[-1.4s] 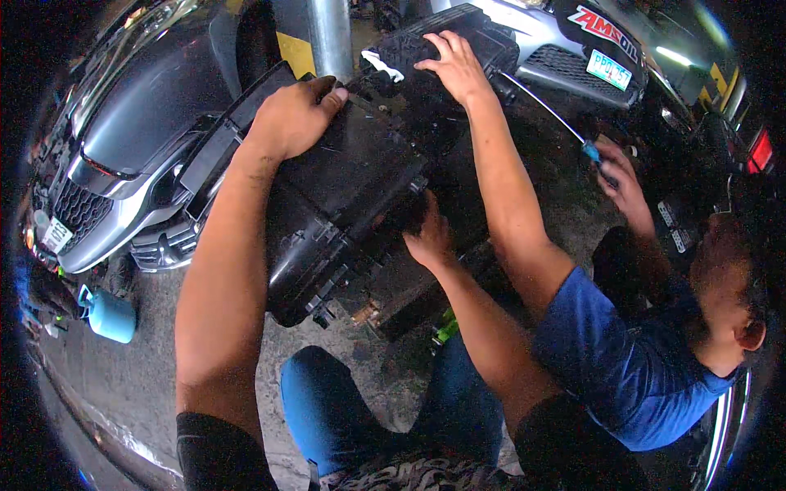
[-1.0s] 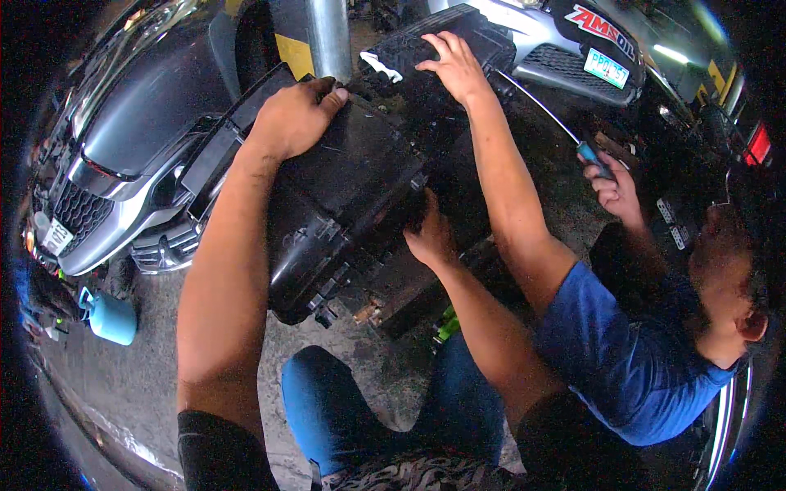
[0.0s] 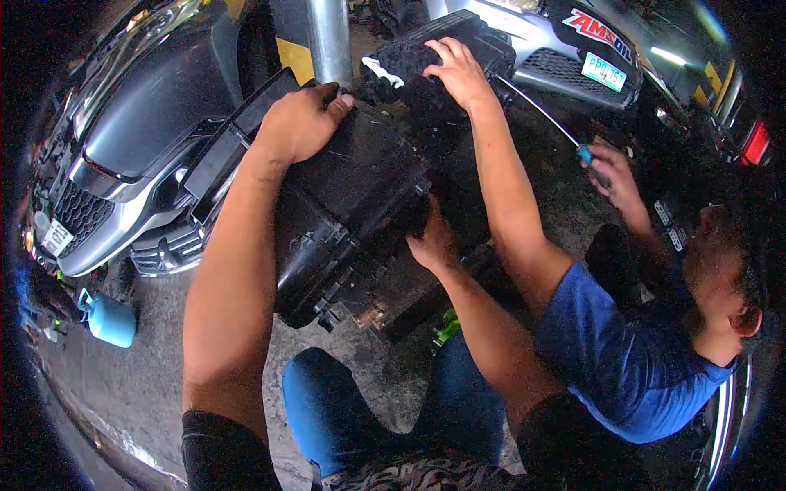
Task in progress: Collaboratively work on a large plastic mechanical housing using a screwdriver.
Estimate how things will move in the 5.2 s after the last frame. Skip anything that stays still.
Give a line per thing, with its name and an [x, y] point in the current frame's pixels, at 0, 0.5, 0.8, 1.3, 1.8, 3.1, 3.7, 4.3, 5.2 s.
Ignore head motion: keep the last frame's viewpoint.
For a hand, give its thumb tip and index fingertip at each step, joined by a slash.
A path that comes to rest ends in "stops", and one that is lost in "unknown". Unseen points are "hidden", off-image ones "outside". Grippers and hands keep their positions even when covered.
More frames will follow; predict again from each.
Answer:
large black plastic HVAC housing: [328, 198] [328, 198] [328, 197] [328, 197] [328, 198] [327, 196] [327, 196] [329, 195] [308, 175]
left hand: [348, 93]/[336, 89] [348, 94]/[337, 86] [347, 95]/[336, 88] [348, 94]/[336, 90] [347, 94]/[334, 89] [347, 93]/[335, 87] [349, 92]/[337, 88] [353, 91]/[339, 87] [350, 125]/[330, 104]
right hand: [406, 228]/[429, 186] [406, 231]/[431, 188] [407, 227]/[430, 187] [407, 227]/[430, 188] [407, 225]/[430, 185] [407, 228]/[428, 191] [406, 225]/[427, 187] [407, 227]/[428, 189] [426, 244]/[444, 206]

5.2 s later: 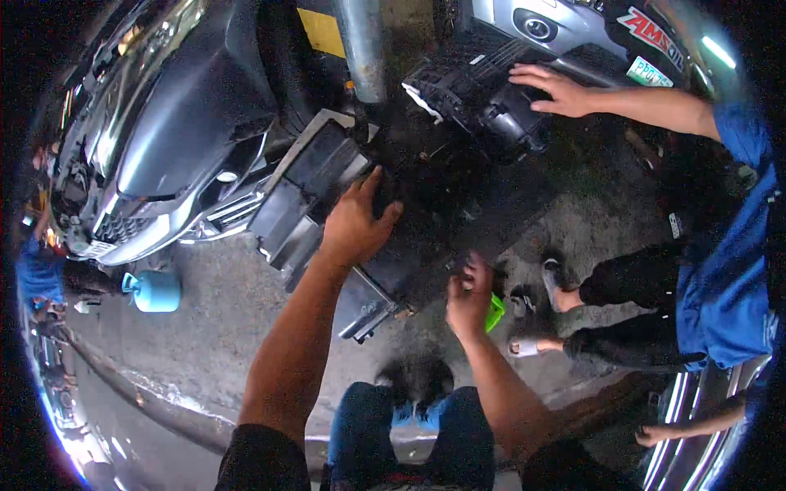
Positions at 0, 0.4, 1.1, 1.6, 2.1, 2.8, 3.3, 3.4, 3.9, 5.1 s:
large black plastic HVAC housing: [362, 233] [355, 242] [353, 226] [337, 176] [342, 171] [344, 201] [336, 201] stops
left hand: [398, 200]/[377, 163] [346, 166]/[329, 151] [321, 173]/[331, 166] [351, 110]/[364, 96] [389, 217]/[408, 187] [390, 240]/[399, 204] unknown
right hand: [449, 275]/[467, 248] [383, 291]/[410, 244] [434, 272]/[451, 278] [429, 241]/[426, 250] [388, 312]/[389, 300] [420, 457]/[427, 449] [443, 462]/[444, 453] [437, 461]/[439, 452] [400, 438]/[405, 430] [520, 303]/[541, 290]

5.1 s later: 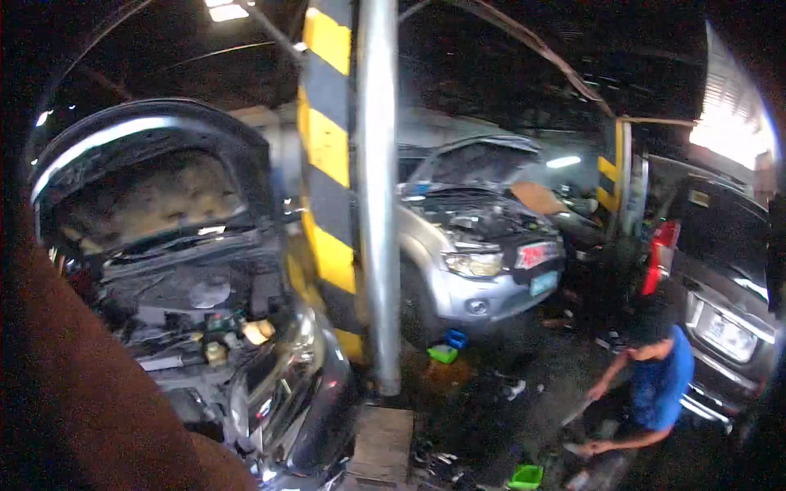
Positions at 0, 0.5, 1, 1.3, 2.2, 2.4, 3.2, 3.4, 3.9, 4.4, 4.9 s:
large black plastic HVAC housing: [452, 469] [452, 469] [452, 469] [452, 469] [477, 444] stops
left hand: [350, 463]/[343, 410] [329, 428]/[304, 362] [322, 263]/[311, 195] [306, 275]/[301, 241] [298, 318]/[291, 299] stops
right hand: [564, 426]/[566, 420] outside [509, 455]/[516, 439] [493, 451]/[499, 432] [492, 444]/[505, 442] stops

